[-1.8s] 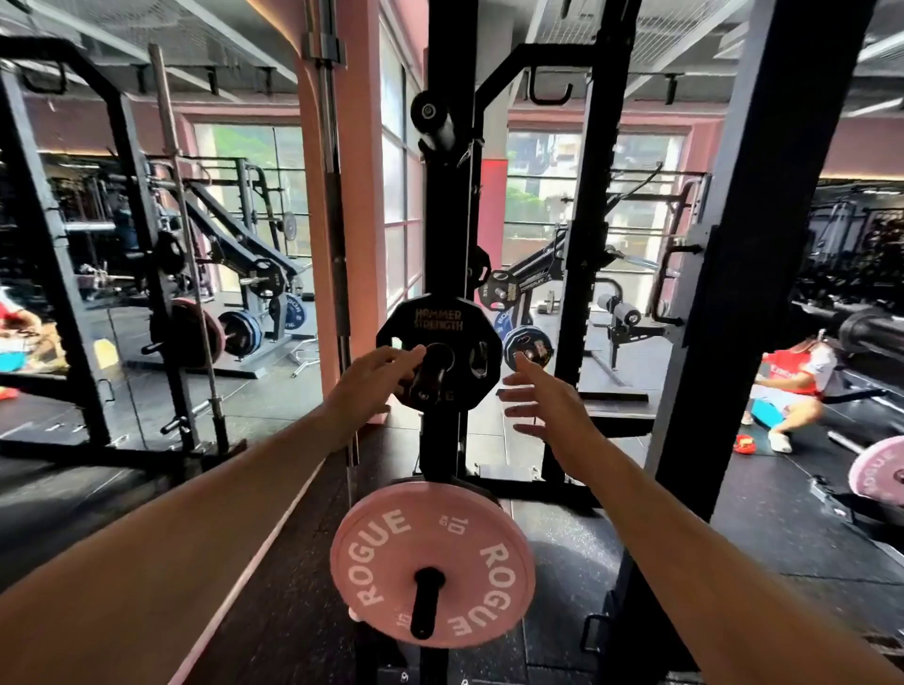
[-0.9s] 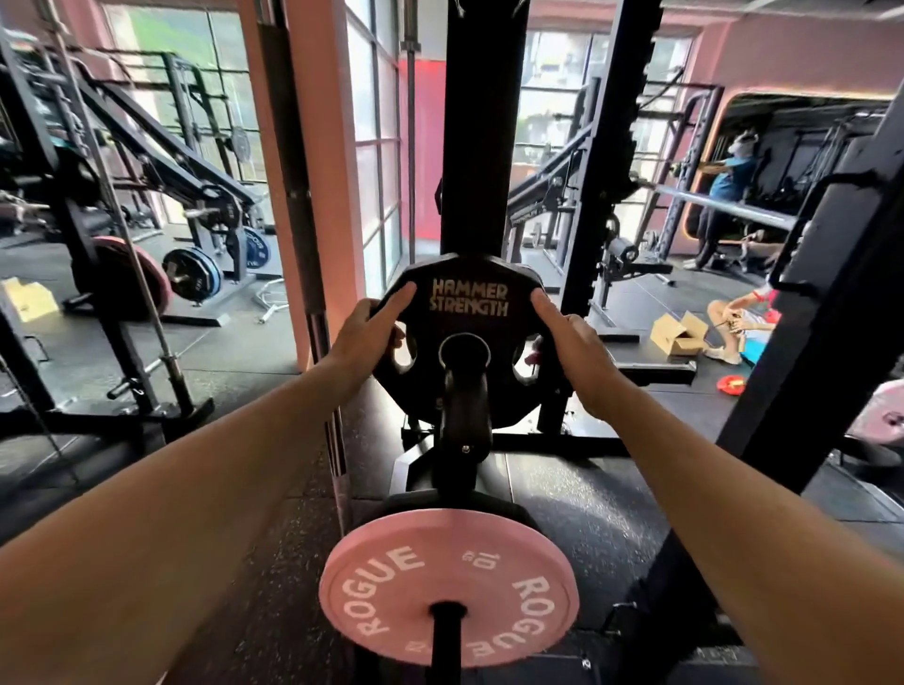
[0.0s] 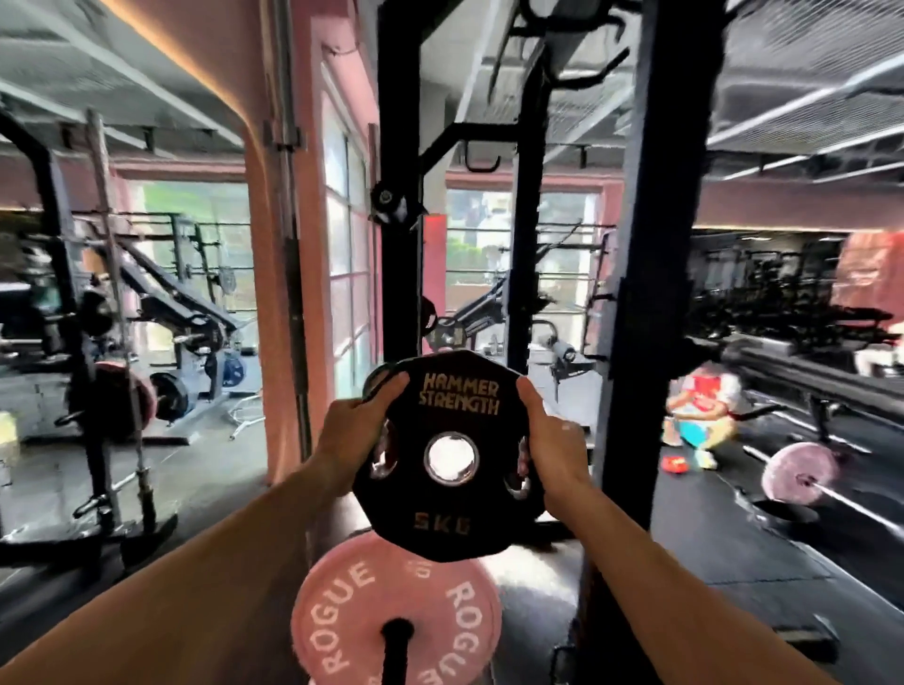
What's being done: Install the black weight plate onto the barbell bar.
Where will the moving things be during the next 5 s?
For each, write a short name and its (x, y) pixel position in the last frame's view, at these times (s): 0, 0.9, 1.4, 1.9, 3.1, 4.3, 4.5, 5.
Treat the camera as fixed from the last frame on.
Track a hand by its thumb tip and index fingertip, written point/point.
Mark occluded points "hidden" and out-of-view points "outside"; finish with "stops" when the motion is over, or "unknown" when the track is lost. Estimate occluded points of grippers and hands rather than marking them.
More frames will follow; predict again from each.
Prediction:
black 5 kg weight plate: (451, 456) outside outside outside outside (728, 362) (725, 362) (732, 358)
left hand: (408, 377)/(387, 430) outside outside outside outside/(892, 407) (725, 323)/(704, 357) (734, 322)/(714, 359) (736, 340)/(719, 337)
right hand: (514, 382)/(530, 442) outside outside outside outside (791, 309)/(793, 341) (800, 308)/(789, 344) (805, 318)/(801, 310)

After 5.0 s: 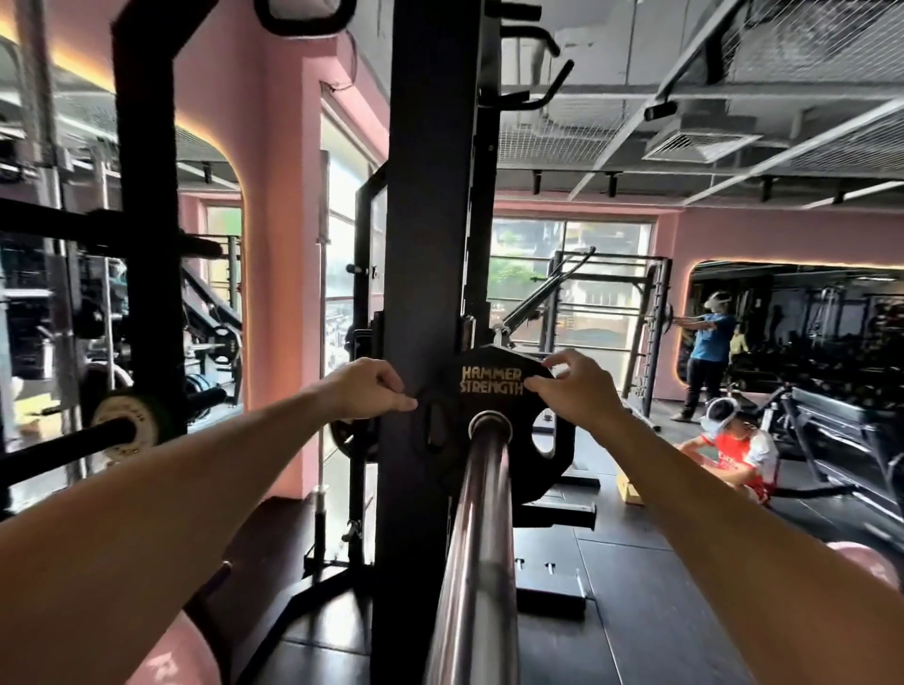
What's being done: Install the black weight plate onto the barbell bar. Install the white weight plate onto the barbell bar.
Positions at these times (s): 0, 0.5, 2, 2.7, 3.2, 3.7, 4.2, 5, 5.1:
small white weight plate: (124, 428) (124, 428) (111, 424) (114, 443) outside outside outside outside outside
left hand: (416, 402)/(400, 395) (210, 452)/(206, 443) (76, 429)/(95, 412) (82, 436)/(97, 427) outside outside outside outside outside
right hand: (526, 379)/(541, 369) (319, 411)/(334, 402) (113, 424)/(145, 412) (119, 430)/(141, 426) outside/(5, 474) outside outside outside outside/(561, 677)

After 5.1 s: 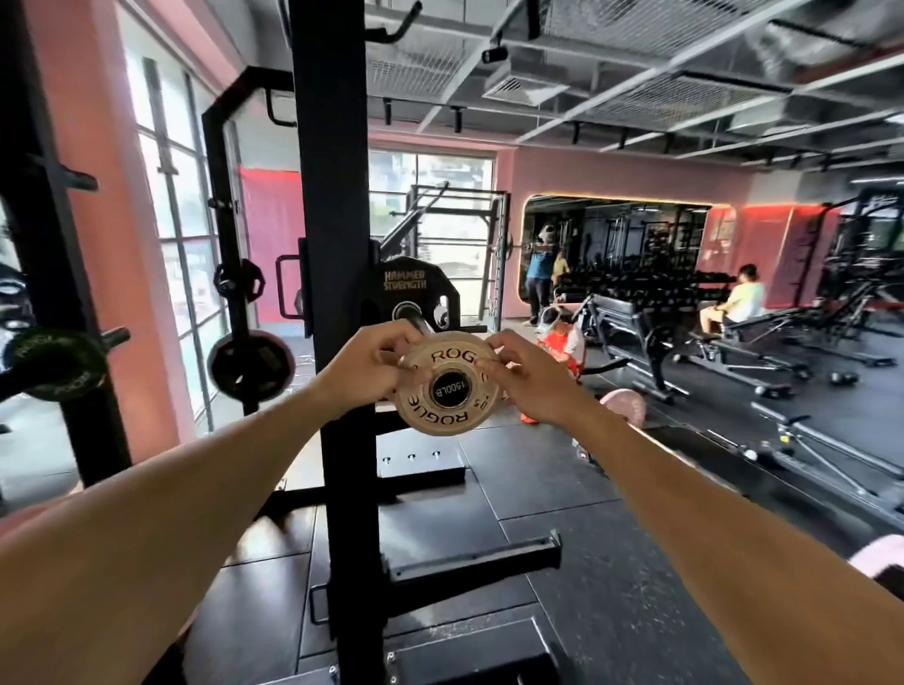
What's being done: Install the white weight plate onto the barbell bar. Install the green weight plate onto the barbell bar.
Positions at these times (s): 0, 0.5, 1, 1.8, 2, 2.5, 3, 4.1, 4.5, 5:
small white weight plate: (449, 384) (429, 347) (414, 325) (409, 313) stops
small green weight plate: (55, 366) (55, 366) (55, 366) (55, 366) (55, 366) (55, 366) (55, 366) (57, 363) (20, 381) outside
left hand: (428, 375)/(429, 361) (409, 341)/(407, 324) (400, 319)/(400, 306) (391, 319)/(385, 288) (382, 324)/(377, 301) (302, 301)/(295, 303) (42, 380)/(36, 380) (41, 339)/(36, 340) outside outside
right hand: (478, 359)/(479, 355) (452, 329)/(453, 325) (431, 312)/(437, 312) (428, 307)/(439, 301) (426, 304)/(433, 299) (349, 284)/(360, 295) (124, 368)/(144, 369) (64, 351)/(72, 346) (18, 361)/(44, 358) outside

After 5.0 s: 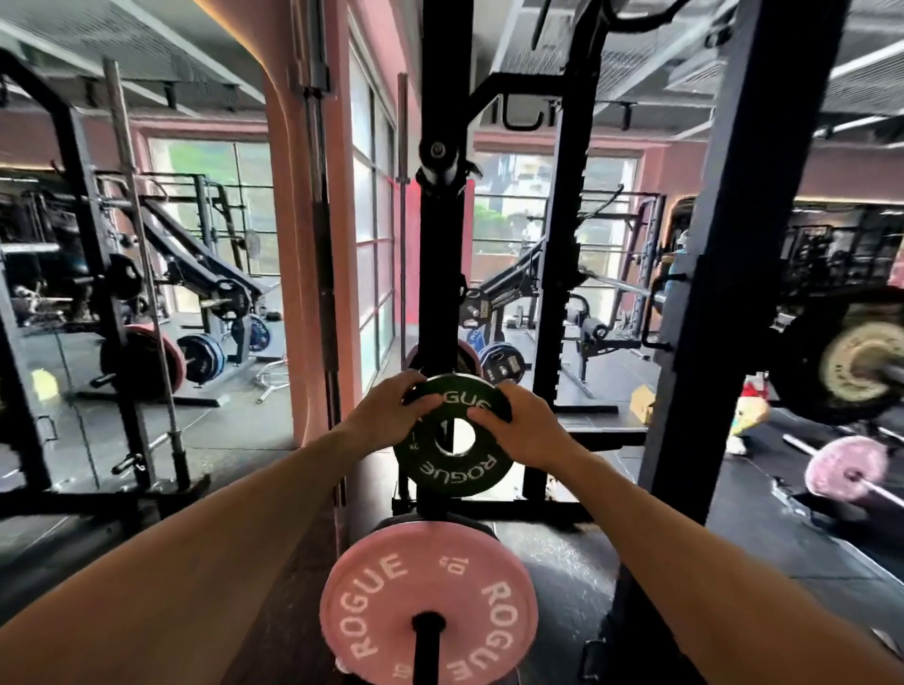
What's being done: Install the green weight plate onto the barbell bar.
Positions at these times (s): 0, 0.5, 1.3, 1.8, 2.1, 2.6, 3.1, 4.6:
small green weight plate: (455, 435) (875, 491) outside outside outside outside outside (865, 359)
left hand: (442, 394)/(437, 393) (834, 433)/(821, 434) outside outside outside outside outside (850, 343)/(803, 296)
right hand: (475, 407)/(494, 407) (902, 454)/outside outside outside outside outside outside (874, 338)/(903, 295)

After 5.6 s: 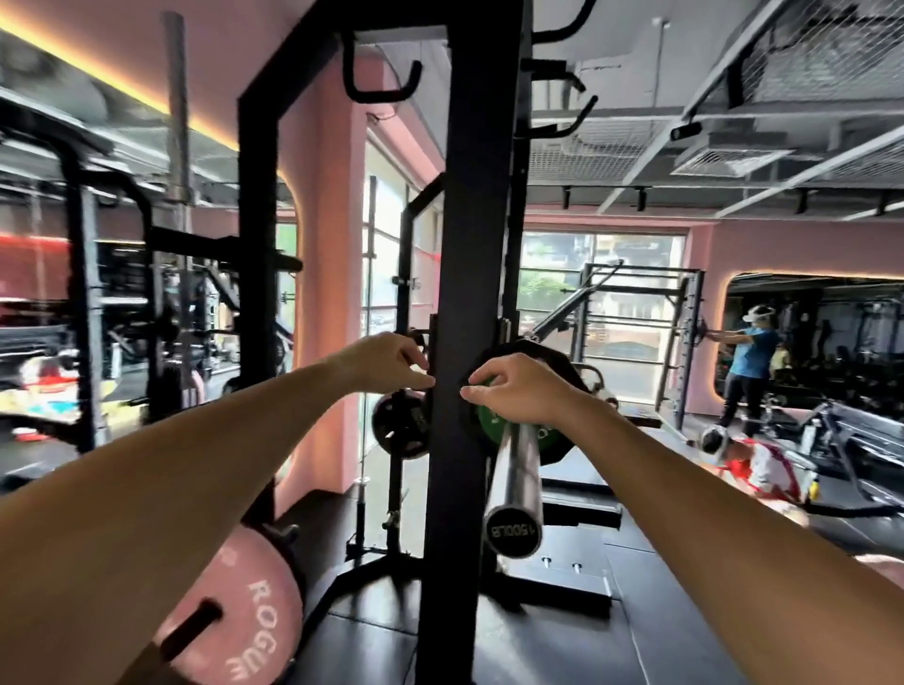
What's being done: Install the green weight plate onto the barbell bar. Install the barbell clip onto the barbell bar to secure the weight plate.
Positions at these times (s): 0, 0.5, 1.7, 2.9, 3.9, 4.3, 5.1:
black barbell clip: hidden hidden (112, 252) (255, 249) (164, 243) (160, 272) (344, 449)
left hand: (425, 384)/(417, 375) (195, 430)/(193, 418) (30, 405)/(36, 392) (222, 268)/(231, 246) (127, 245)/(131, 215) (109, 270)/(118, 236) (245, 435)/(288, 387)
right hand: (455, 390)/(462, 388) (256, 440)/(274, 431) (64, 395)/(92, 379) (246, 278)/(252, 245) (159, 259)/(161, 217) (149, 279)/(139, 239) (294, 396)/(353, 360)

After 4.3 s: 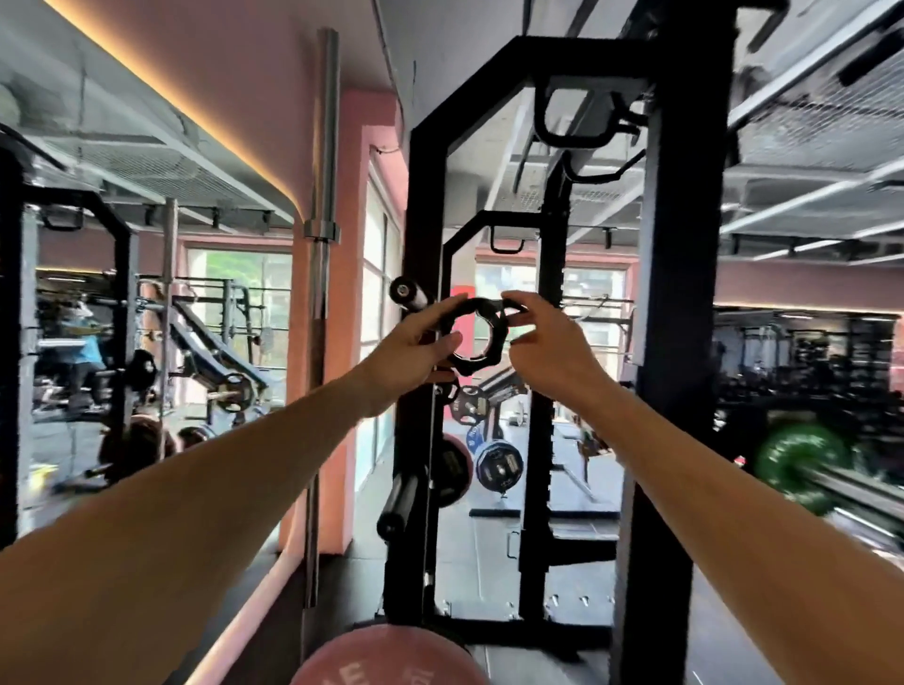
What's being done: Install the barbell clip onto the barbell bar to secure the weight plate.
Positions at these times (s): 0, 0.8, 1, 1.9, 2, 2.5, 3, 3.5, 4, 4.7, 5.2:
black barbell clip: (475, 335) outside outside outside outside (881, 500) (827, 470) (822, 466) (829, 470) (842, 470) hidden
left hand: (458, 338)/(467, 294) outside outside outside outside (862, 488)/(866, 474) (798, 464)/(799, 451) (801, 464)/(802, 453) (799, 464)/(819, 451) (833, 456)/(824, 445) outside
right hand: (525, 349)/(498, 298) outside outside outside outside outside/(896, 453) (851, 438)/(822, 430) (841, 438)/(839, 440) (844, 454)/(825, 469) outside/(900, 466) outside

